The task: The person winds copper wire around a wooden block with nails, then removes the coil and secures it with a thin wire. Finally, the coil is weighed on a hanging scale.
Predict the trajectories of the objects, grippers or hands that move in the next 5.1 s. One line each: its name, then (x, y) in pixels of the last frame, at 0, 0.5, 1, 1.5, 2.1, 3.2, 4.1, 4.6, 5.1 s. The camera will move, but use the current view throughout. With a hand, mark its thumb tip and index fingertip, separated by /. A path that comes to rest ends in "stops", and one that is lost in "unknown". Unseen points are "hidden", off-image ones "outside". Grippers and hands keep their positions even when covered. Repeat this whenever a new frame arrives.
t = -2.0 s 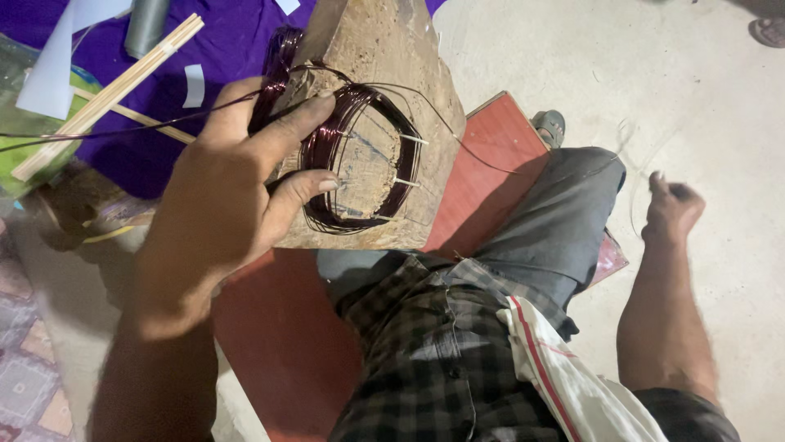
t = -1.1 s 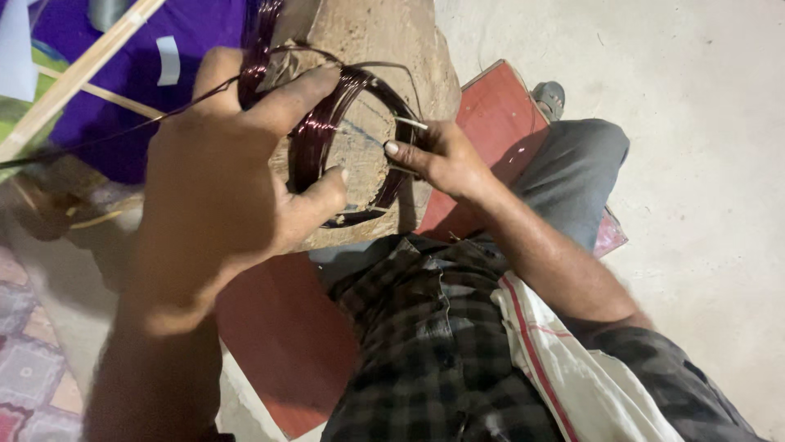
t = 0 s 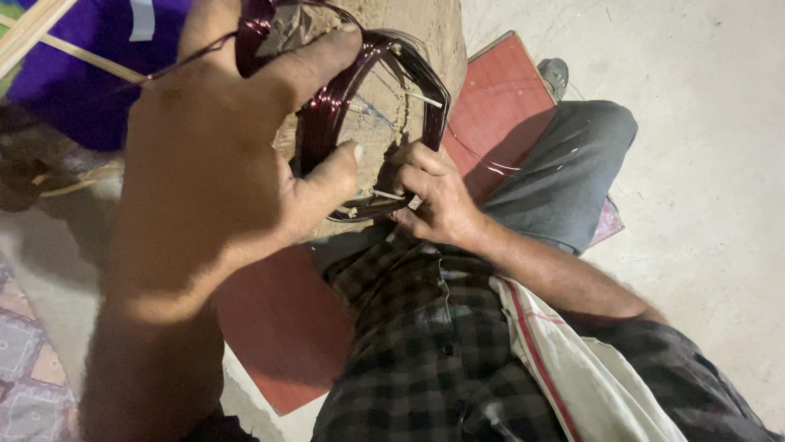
wooden block with nails: (380, 98) (372, 102) (376, 110) (382, 108) (382, 83) (346, 151) stops
bunch of dark copper wire coils: (372, 125) (366, 128) (373, 127) (378, 128) (379, 140) (311, 181) (304, 195) (266, 194) (142, 180)
left hand: (355, 145)/(340, 35) (325, 141)/(320, 40) (341, 145)/(327, 40) (359, 144)/(350, 33) (359, 159)/(358, 59) (252, 196)/(246, 140) (249, 201)/(234, 194) (191, 201)/(184, 198) (86, 216)/(77, 204)
right hand: (394, 211)/(405, 190) (413, 202)/(415, 164) (436, 174)/(424, 152) (407, 162)/(402, 144) (404, 98)/(409, 30) (281, 135)/(285, 145) (280, 150)/(286, 159) (248, 144)/(250, 152) (212, 115)/(171, 75)

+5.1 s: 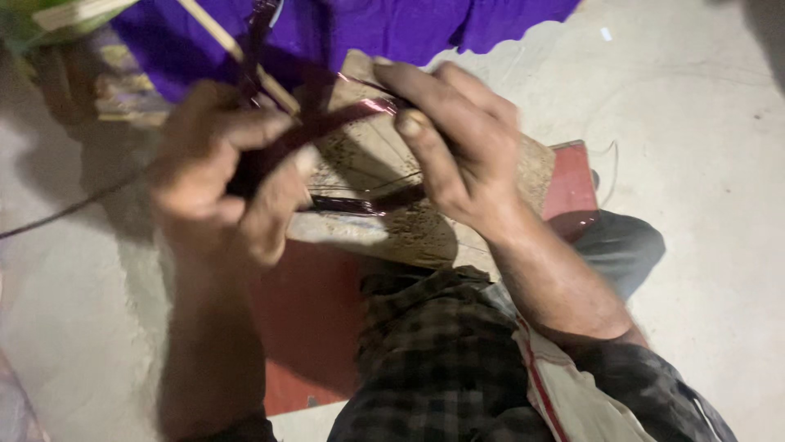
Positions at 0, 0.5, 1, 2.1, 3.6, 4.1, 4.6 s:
wooden block with nails: (411, 178) (411, 178) (411, 178) (408, 173) (442, 187) (453, 193) (453, 193)
bunch of dark copper wire coils: (337, 147) (495, 179) (499, 180) (505, 175) (514, 179) (518, 190) (523, 186)
left hand: (295, 160)/(286, 146) (473, 157)/(466, 162) (478, 151)/(465, 166) (456, 153)/(457, 163) (470, 138)/(472, 152) (499, 153)/(490, 168) (512, 149)/(504, 160)
right hand: (408, 120)/(394, 78) (530, 160)/(528, 132) (601, 161)/(595, 135) (469, 123)/(484, 114) (455, 237)/(460, 214) unknown

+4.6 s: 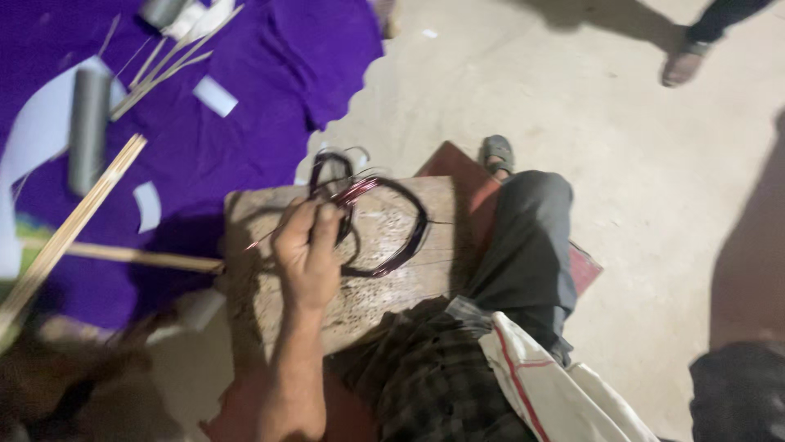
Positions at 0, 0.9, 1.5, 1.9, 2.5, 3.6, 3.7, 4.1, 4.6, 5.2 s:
bunch of dark copper wire coils: (368, 221) (399, 226) (381, 210) (373, 215) (378, 216) (373, 217) (370, 217) (377, 217) (359, 218) (354, 224)
thin white tie wire: hidden hidden hidden (460, 166) (467, 176) (462, 182) (462, 182) (484, 196) (364, 230) (352, 238)
left hand: (330, 208)/(341, 213) (358, 211)/(365, 217) (338, 199)/(348, 206) (330, 206)/(337, 215) (340, 205)/(348, 216) (336, 213)/(345, 222) (334, 214)/(343, 225) (345, 217)/(354, 227) (351, 238)/(352, 221) (348, 247)/(346, 231)
right hand: outside outside (563, 141)/(561, 139) (475, 164)/(477, 164) (468, 182)/(481, 184) (488, 184)/(491, 182) (492, 180)/(495, 178) (462, 197)/(470, 194) (379, 242)/(387, 231) (375, 251)/(385, 241)

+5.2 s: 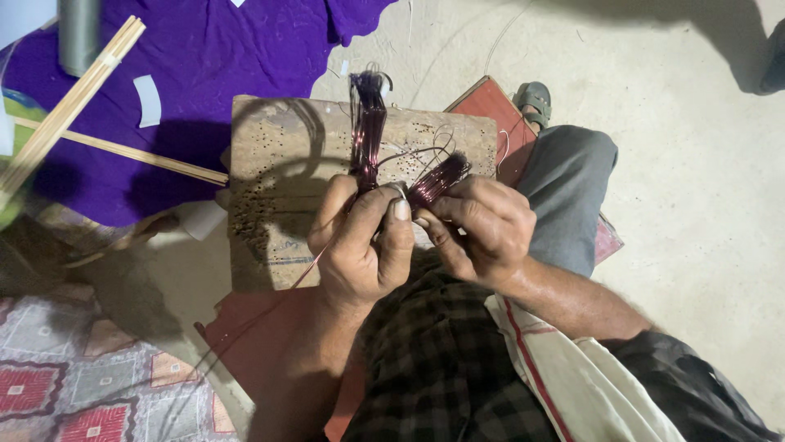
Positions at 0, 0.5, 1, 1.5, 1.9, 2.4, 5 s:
bunch of dark copper wire coils: (407, 178) (407, 189) (414, 189) (403, 190) (407, 194) (406, 196) outside
thin white tie wire: (402, 193) (414, 209) (421, 205) (420, 215) (427, 213) (412, 202) hidden
left hand: (400, 203)/(399, 185) (409, 208)/(405, 190) (414, 212)/(413, 191) (409, 220)/(411, 196) (420, 222)/(419, 201) (412, 218)/(405, 198) (327, 256)/(261, 180)
right hand: (422, 212)/(437, 203) (413, 228)/(440, 208) (427, 204)/(437, 190) (427, 218)/(435, 203) (437, 220)/(444, 227) (425, 208)/(426, 181) (331, 11)/outside

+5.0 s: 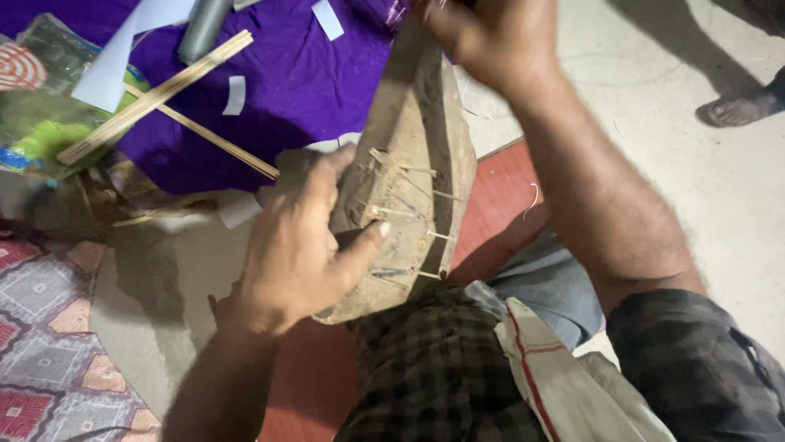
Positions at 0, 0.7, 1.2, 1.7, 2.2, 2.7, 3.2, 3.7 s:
wooden block with nails: (405, 178) (410, 198) (410, 198) (410, 198) (415, 193) (413, 185) (418, 193) (437, 200)
bunch of dark copper wire coils: (402, 12) (426, 114) (420, 89) (379, 44) (379, 126) (365, 104) (382, 116) (421, 120)
thin white tie wire: hidden (429, 122) (396, 115) (404, 132) (379, 178) (395, 161) (409, 144) (424, 127)
long copper wire strand: hidden hidden hidden hidden (424, 152) (424, 154) (427, 158) (459, 174)
left hand: (383, 221)/(349, 146) (425, 160)/(396, 88) (412, 135)/(404, 90) (427, 142)/(388, 103) (406, 190)/(372, 169) (403, 150)/(362, 185) (399, 130)/(377, 153) (432, 130)/(436, 129)
right hand: (437, 38)/(431, 7) (451, 135)/(426, 98) (466, 62)/outside outside (437, 107)/(442, 93) (440, 165)/(427, 146) (461, 199)/(455, 194) (422, 291)/(458, 220)

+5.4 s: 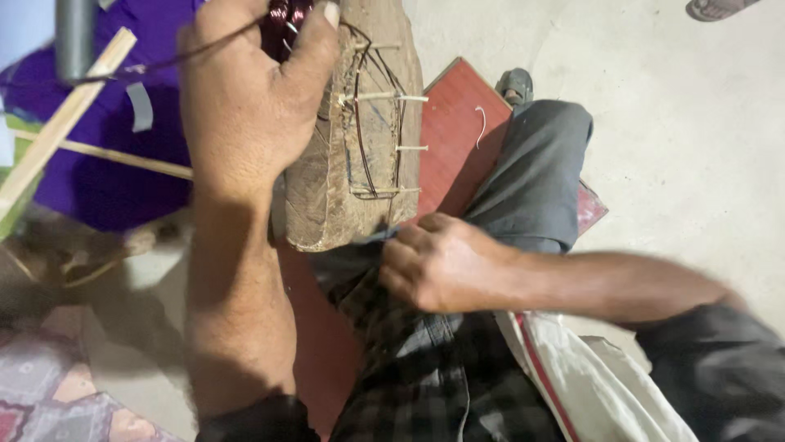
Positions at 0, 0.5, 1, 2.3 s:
left hand: (325, 12)/(316, 30) (313, 20)/outside (332, 23)/(323, 36) (319, 20)/outside
right hand: (411, 256)/(419, 254) (421, 180)/(419, 180) unknown

